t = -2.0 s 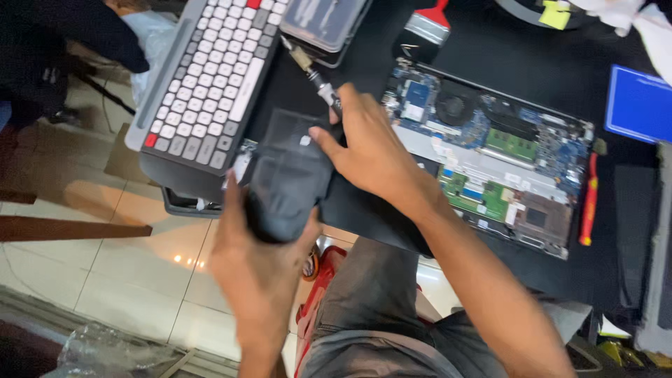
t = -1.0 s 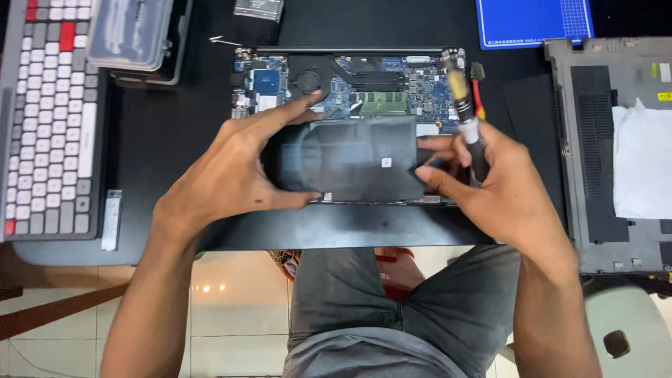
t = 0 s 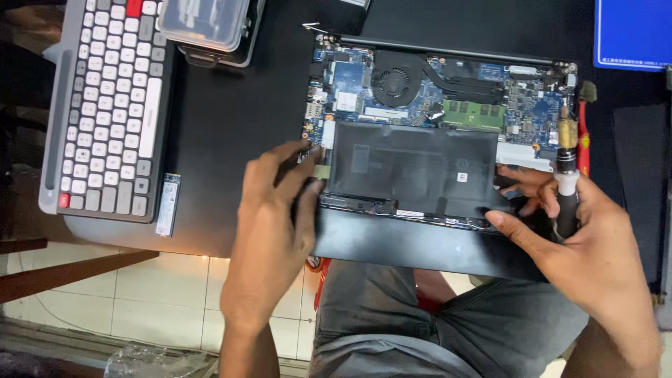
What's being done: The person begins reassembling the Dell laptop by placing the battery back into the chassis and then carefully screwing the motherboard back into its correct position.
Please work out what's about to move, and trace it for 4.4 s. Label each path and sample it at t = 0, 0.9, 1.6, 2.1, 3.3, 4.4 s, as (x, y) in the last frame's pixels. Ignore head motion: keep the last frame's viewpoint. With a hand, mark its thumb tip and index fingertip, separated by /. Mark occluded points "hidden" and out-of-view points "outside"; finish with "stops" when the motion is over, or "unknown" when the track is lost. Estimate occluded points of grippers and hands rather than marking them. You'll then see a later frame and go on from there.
black laptop battery: (412, 170) (402, 172) (401, 172) (395, 171) (388, 172) (397, 173)
black and white precision screwdriver: (567, 181) (554, 187) (531, 189) (547, 180) (601, 182) (461, 68)
left hand: (312, 183)/(321, 151) (332, 185)/(319, 158) (353, 191)/(331, 153) (432, 195)/(439, 162) (473, 203)/(442, 162) (338, 163)/(333, 142)
right hand: (498, 215)/(558, 219) (481, 214)/(541, 226) (473, 220)/(530, 230) (547, 196)/(552, 188) (586, 199)/(627, 188) (449, 76)/(505, 12)

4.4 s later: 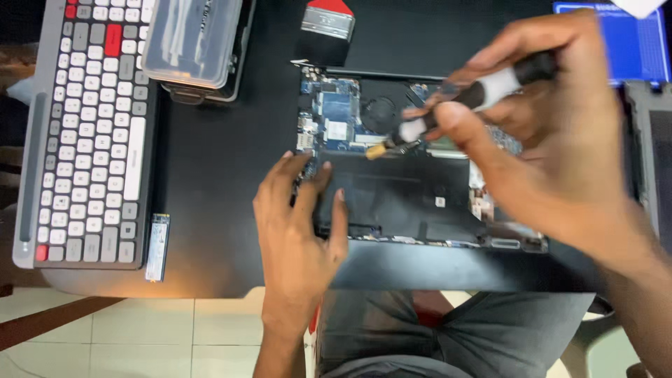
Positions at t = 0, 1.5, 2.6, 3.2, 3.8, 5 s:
black and white precision screwdriver: (457, 105) (377, 81) (312, 90) (313, 89) (315, 92) (540, 198)
left hand: (337, 194)/(330, 173) (340, 188)/(331, 153) (337, 190)/(329, 158) (336, 191)/(326, 161) (337, 192)/(326, 157) (422, 202)/(423, 197)
right hand: (445, 112)/(495, 56) (368, 95)/(392, 50) (299, 113)/(303, 85) (284, 122)/(304, 76) (274, 130)/(312, 74) (558, 195)/(614, 185)

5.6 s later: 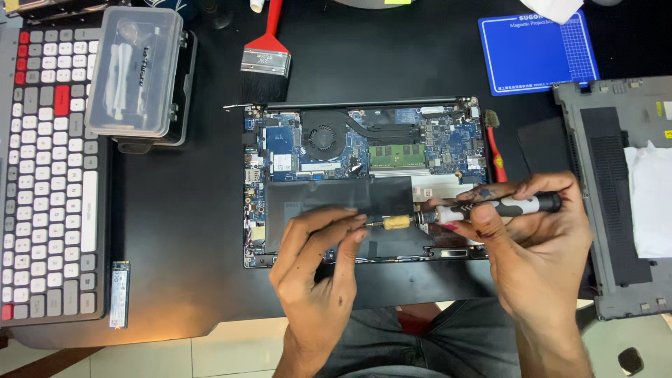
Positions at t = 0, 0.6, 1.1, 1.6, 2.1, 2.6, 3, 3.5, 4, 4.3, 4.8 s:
black and white precision screwdriver: (464, 212) (448, 217) (451, 221) (453, 224) (457, 229) (454, 229) (445, 219) (402, 198) (274, 130) (253, 133) (242, 140)
left hand: (357, 228)/(359, 225) (384, 261)/(391, 240) (363, 239)/(374, 240) (343, 231)/(361, 237) (324, 230)/(339, 232) (327, 229)/(340, 229) (326, 231)/(336, 229) (286, 224)/(283, 212) (273, 216)/(266, 199) (272, 217)/(266, 202) (269, 217)/(264, 207)
right hand: (482, 210)/(523, 196) (471, 200)/(494, 202) (462, 204)/(492, 207) (459, 209)/(491, 214) (476, 212)/(515, 222) (468, 211)/(513, 221) (462, 204)/(498, 208) (404, 207)/(450, 176) (261, 146)/(256, 71) (242, 152)/(230, 80) (235, 162)/(214, 96)

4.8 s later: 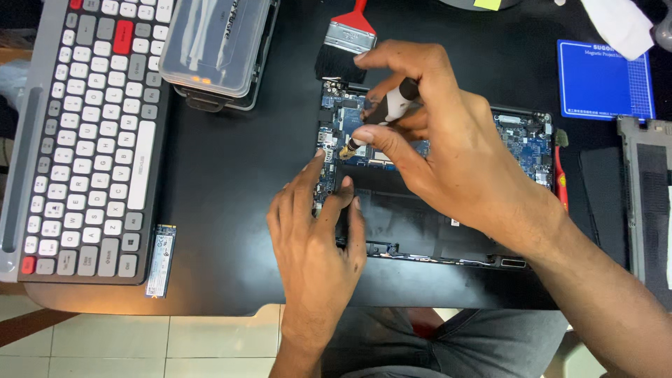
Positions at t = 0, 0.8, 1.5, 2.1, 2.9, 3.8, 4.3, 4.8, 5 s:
black and white precision screwdriver: (382, 113) (472, 150) (462, 166) (465, 167) (471, 175) (476, 185) (473, 194) (513, 207) (512, 222)
left hand: (354, 201)/(350, 189) (352, 192)/(341, 187) (358, 210)/(361, 202) (348, 207)/(350, 199) (374, 200)/(374, 200) (372, 206)/(370, 205) (362, 214)/(367, 214) (357, 221)/(346, 229) (364, 229)/(330, 235)
right hand: (361, 136)/(373, 60) (447, 157)/(538, 99) (483, 144)/(514, 126) (487, 149)/(519, 136) (472, 167)/(524, 148) (477, 183)/(535, 159) (474, 185)/(536, 176) (527, 199)/(594, 189) (532, 215)/(606, 207)

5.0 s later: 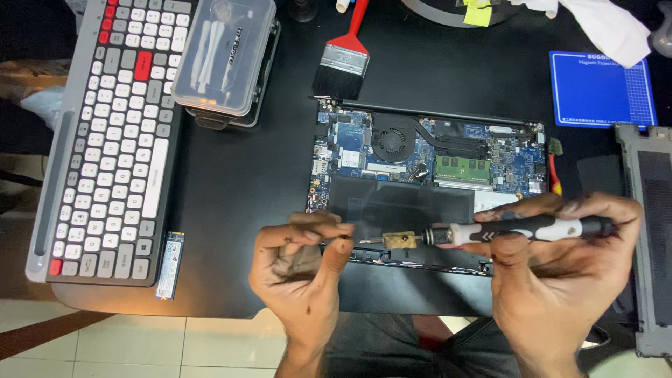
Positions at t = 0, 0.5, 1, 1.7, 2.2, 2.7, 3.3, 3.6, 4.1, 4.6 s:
black and white precision screwdriver: (487, 232) (483, 232) (472, 226) (464, 237) (468, 222) (374, 125) (364, 135) (343, 142) (314, 170) (338, 145)
left hand: (344, 238)/(312, 244) (355, 242)/(322, 248) (356, 241)/(326, 240) (350, 246)/(345, 248) (351, 243)/(326, 210) (351, 209)/(343, 195) (347, 206)/(340, 195) stops
right hand: (504, 226)/(577, 217) (493, 224)/(566, 220) (486, 213)/(541, 212) (485, 241)/(533, 227) (484, 223)/(539, 212) (351, 142)/(376, 77) (346, 159)/(364, 106) (349, 163)/(369, 155) (331, 176)/(311, 199) (308, 145)/(336, 131)

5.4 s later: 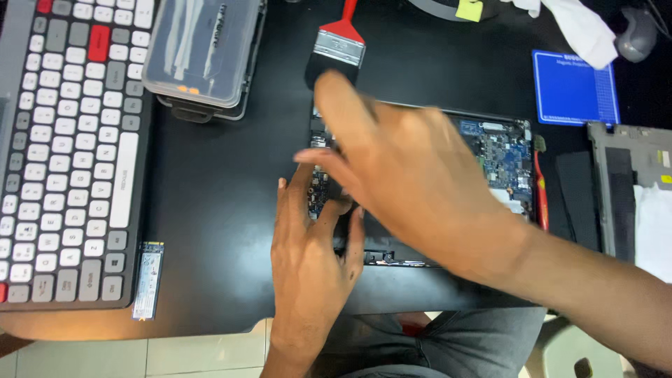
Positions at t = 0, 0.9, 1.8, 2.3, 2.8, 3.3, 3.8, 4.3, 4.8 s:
black and white precision screwdriver: (344, 158) (362, 137) (351, 148) (419, 119) (493, 205) (477, 204) (458, 208) (455, 212) (518, 231)
left hand: (355, 210)/(347, 205) (360, 209)/(352, 192) (359, 213)/(355, 202) (361, 209)/(355, 196) (381, 229)/(374, 214) (405, 226)/(413, 226) (420, 237)/(384, 235) (411, 219)/(411, 225) (393, 224)/(401, 230)
right hand: (301, 161)/(344, 122) (323, 147)/(366, 115) (337, 182)/(317, 116) (371, 138)/(411, 105) (518, 201)/(552, 195) (517, 186)/(515, 198) (487, 195)/(502, 203) (474, 198)/(504, 210) (540, 222)/(587, 237)

